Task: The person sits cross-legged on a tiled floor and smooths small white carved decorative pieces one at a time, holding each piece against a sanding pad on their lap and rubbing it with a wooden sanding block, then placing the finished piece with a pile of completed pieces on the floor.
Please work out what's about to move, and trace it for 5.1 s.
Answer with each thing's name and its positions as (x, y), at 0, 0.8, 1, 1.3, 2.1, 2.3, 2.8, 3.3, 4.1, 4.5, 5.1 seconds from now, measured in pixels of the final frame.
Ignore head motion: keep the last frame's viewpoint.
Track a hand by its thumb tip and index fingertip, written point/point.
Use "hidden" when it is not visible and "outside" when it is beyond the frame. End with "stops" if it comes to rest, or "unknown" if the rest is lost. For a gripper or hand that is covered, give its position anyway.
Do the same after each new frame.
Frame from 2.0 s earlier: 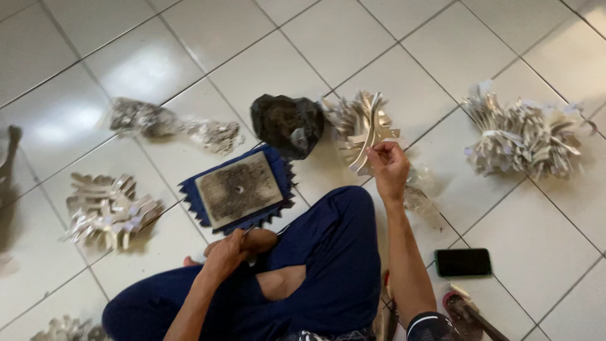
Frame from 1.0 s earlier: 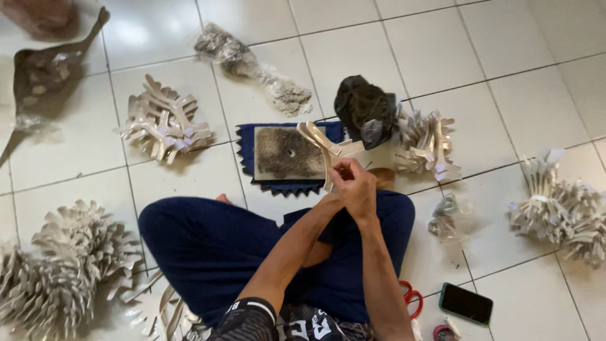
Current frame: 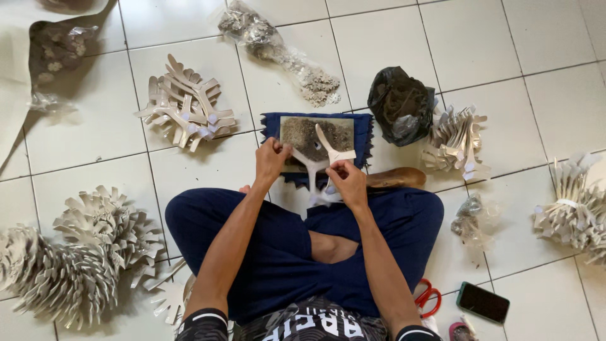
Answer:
wooden block shaped like a shoe last: (396, 178) (396, 178) (396, 178) (396, 178) (396, 178) (396, 178) (396, 178) (389, 182) (392, 154) (346, 153) (315, 154)
thin metal hole punch: (281, 138) (283, 144) (279, 135) (286, 140) (284, 130) (285, 130) (282, 132) (285, 134) (286, 134) (295, 140) (280, 135)
white branched cut-out piece: (325, 161) (337, 163) (324, 156) (322, 152) stops
left hand: (289, 145)/(276, 152) (292, 153)/(282, 160) (288, 146)/(275, 155) (296, 148)/(282, 154) (289, 139)/(289, 136) (288, 135)/(289, 134) (288, 137)/(290, 135) (290, 137)/(291, 137) (291, 138)/(292, 137) (289, 147)/(296, 139) (296, 150)/(301, 140)
right hand: (329, 171)/(333, 168) (350, 167)/(353, 165) (325, 172)/(325, 168) (326, 171)/(326, 166) (296, 175)/(299, 151) (293, 177)/(298, 151) (289, 179)/(298, 152) (378, 188)/(396, 165) (385, 165)/(396, 155) (334, 170)/(339, 164) (312, 178)/(326, 155)

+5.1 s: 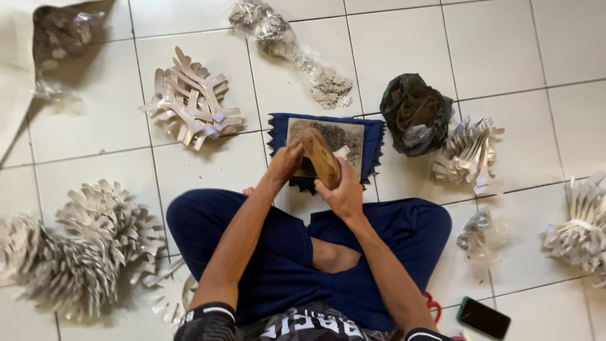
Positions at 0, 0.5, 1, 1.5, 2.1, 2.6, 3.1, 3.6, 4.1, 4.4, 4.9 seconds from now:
wooden block shaped like a shoe last: (322, 159) (329, 154) (329, 155) (335, 155) (333, 155) (334, 156) (345, 150) (323, 175) (298, 199) stops
thin metal hole punch: (287, 135) (274, 131) (289, 142) (293, 144) (291, 143) (292, 144) (298, 147) (283, 141) (268, 134) (276, 138) (175, 116)
white branched cut-out piece: (337, 154) (313, 151) (314, 152) (318, 151) (317, 151) (317, 151) (330, 160) (330, 160) (330, 160) (337, 163) (234, 98)
left hand: (303, 151)/(309, 141) (281, 136)/(285, 137) (292, 146)/(295, 145) (295, 149)/(297, 146) (294, 148)/(296, 146) (294, 148)/(296, 146) (295, 156)/(302, 146) (299, 148)/(301, 140) (279, 139)/(278, 147) (287, 141)/(283, 149) (194, 115)/(192, 120)
right hand: (317, 181)/(334, 159) (319, 167)/(314, 155) (321, 166)/(313, 156) (334, 162)/(317, 155) (329, 163)/(314, 156) (329, 162)/(314, 156) (327, 169)/(333, 164) (317, 200)/(334, 176) (317, 190)/(330, 183) (334, 182)/(349, 170) (250, 121)/(258, 109)

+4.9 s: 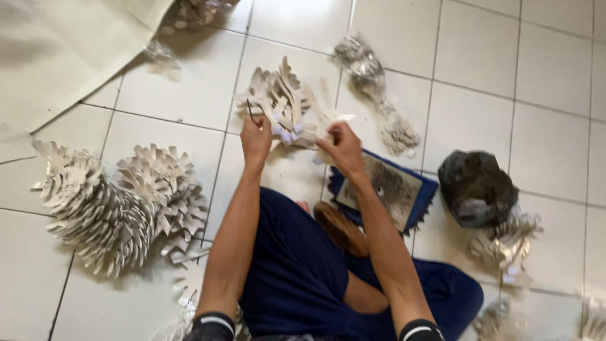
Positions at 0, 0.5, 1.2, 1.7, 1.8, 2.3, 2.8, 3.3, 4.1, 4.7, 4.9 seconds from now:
thin metal hole punch: (250, 110) (271, 109) hidden hidden hidden hidden (338, 156) (338, 170) (335, 172) (333, 173) (324, 177)
white branched cut-out piece: (328, 118) (293, 103) stops
white branched cut-out piece: hidden hidden hidden (492, 234) (490, 234) (503, 254) (377, 195) (371, 191) stops
left hand: (267, 116)/(262, 119) (278, 116)/(276, 120) (373, 211)/(365, 209) (464, 244)/(472, 234) (458, 243)/(467, 234) (503, 243)/(486, 234) (352, 171)/(335, 169) (356, 177)/(341, 179) (343, 190)/(336, 183) (341, 176)/(330, 176) (323, 174)/(326, 173)
right hand: (316, 139)/(328, 132) (317, 139)/(323, 138) (468, 266)/(473, 267) (483, 245)/(499, 244) (485, 244)/(500, 245) (488, 267)/(504, 273) (376, 211)/(386, 205) (367, 207)/(376, 200) (371, 216)/(376, 213) (360, 203)/(356, 189) (363, 206)/(359, 194)

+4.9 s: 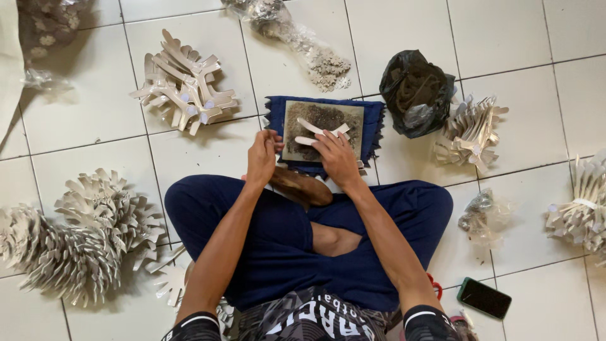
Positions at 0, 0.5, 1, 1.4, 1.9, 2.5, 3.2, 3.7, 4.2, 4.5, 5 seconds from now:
wooden block shaped like a shoe last: (301, 187) (294, 189) (296, 191) (298, 191) (316, 165) (333, 139) (330, 143) stops
thin metal hole punch: (274, 140) (303, 161) hidden hidden hidden (299, 128) (295, 119) stops
white branched cut-out piece: (327, 137) (329, 140) (329, 140) (329, 140) (329, 140) (312, 136) stops
left hand: (271, 138)/(275, 136) (299, 162)/(297, 147) (301, 173)/(308, 166) (299, 173)/(304, 166) (281, 122)/(285, 116) (301, 136)/(293, 131) (300, 126)/(301, 122) (295, 125)/(298, 123) (292, 135)/(298, 130) (293, 130)/(300, 126) (294, 130)/(300, 126)
right hand: (324, 153)/(315, 144) (301, 204)/(302, 173) (301, 206)/(303, 177) (304, 208)/(305, 175) (319, 189)/(319, 164) (327, 149)/(315, 133) (323, 156)/(311, 140) (326, 153)/(313, 138) (322, 158)/(313, 140) stops

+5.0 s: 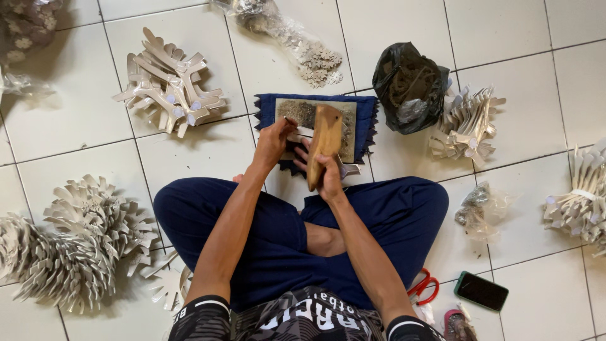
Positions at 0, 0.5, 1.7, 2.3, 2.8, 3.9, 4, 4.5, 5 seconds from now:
wooden block shaped like a shoe last: (325, 144) (378, 162) (326, 143) (329, 142) (311, 152) (290, 183) stops
thin metal hole punch: (289, 120) hidden (284, 127) (293, 129) hidden hidden hidden (180, 92) (257, 121)
white branched cut-out piece: (305, 134) (324, 141) (307, 132) (309, 134) (328, 139) (293, 110) (247, 86) (192, 88) (174, 81)
left hand: (286, 127)/(293, 123) (292, 132)/(301, 125) (285, 132)/(288, 132) (287, 139)/(293, 132) (295, 139)/(300, 129) (210, 103)/(208, 111) (169, 101)/(174, 105) (192, 94)/(191, 102) (264, 130)/(252, 134)
right hand: (320, 157)/(309, 140) (355, 176)/(370, 142) (316, 153)/(308, 141) (317, 151)/(312, 140) (310, 175)/(326, 150) (297, 137)/(303, 132) (257, 122)/(263, 116) (230, 105)/(242, 93) (400, 172)/(406, 168)

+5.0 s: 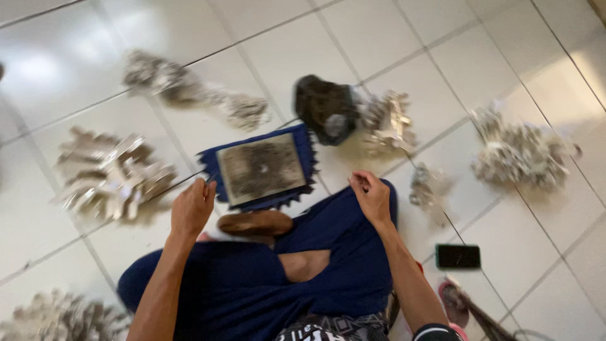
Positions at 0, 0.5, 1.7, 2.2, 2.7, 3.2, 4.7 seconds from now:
wooden block shaped like a shoe last: (256, 224) (256, 224) (256, 224) (256, 224) (256, 224) (275, 196) (281, 177)
thin metal hole punch: (207, 178) (355, 148) (220, 153) (241, 175) (219, 188) (208, 176) (235, 179)
white branched cut-out piece: hidden (385, 123) (286, 168) (279, 179) (283, 177) (283, 177) (260, 175)
left hand: (217, 184)/(206, 192) (352, 153)/(349, 149) (248, 167)/(228, 174) (255, 183)/(239, 187) (220, 186)/(222, 184) (216, 181)/(217, 179) (241, 182)/(244, 180)
right hand: (352, 179)/(356, 173) (384, 127)/(393, 126) (290, 184)/(294, 178) (289, 192)/(293, 186) (272, 219)/(279, 201) (276, 212)/(268, 202) (282, 188)/(268, 180)

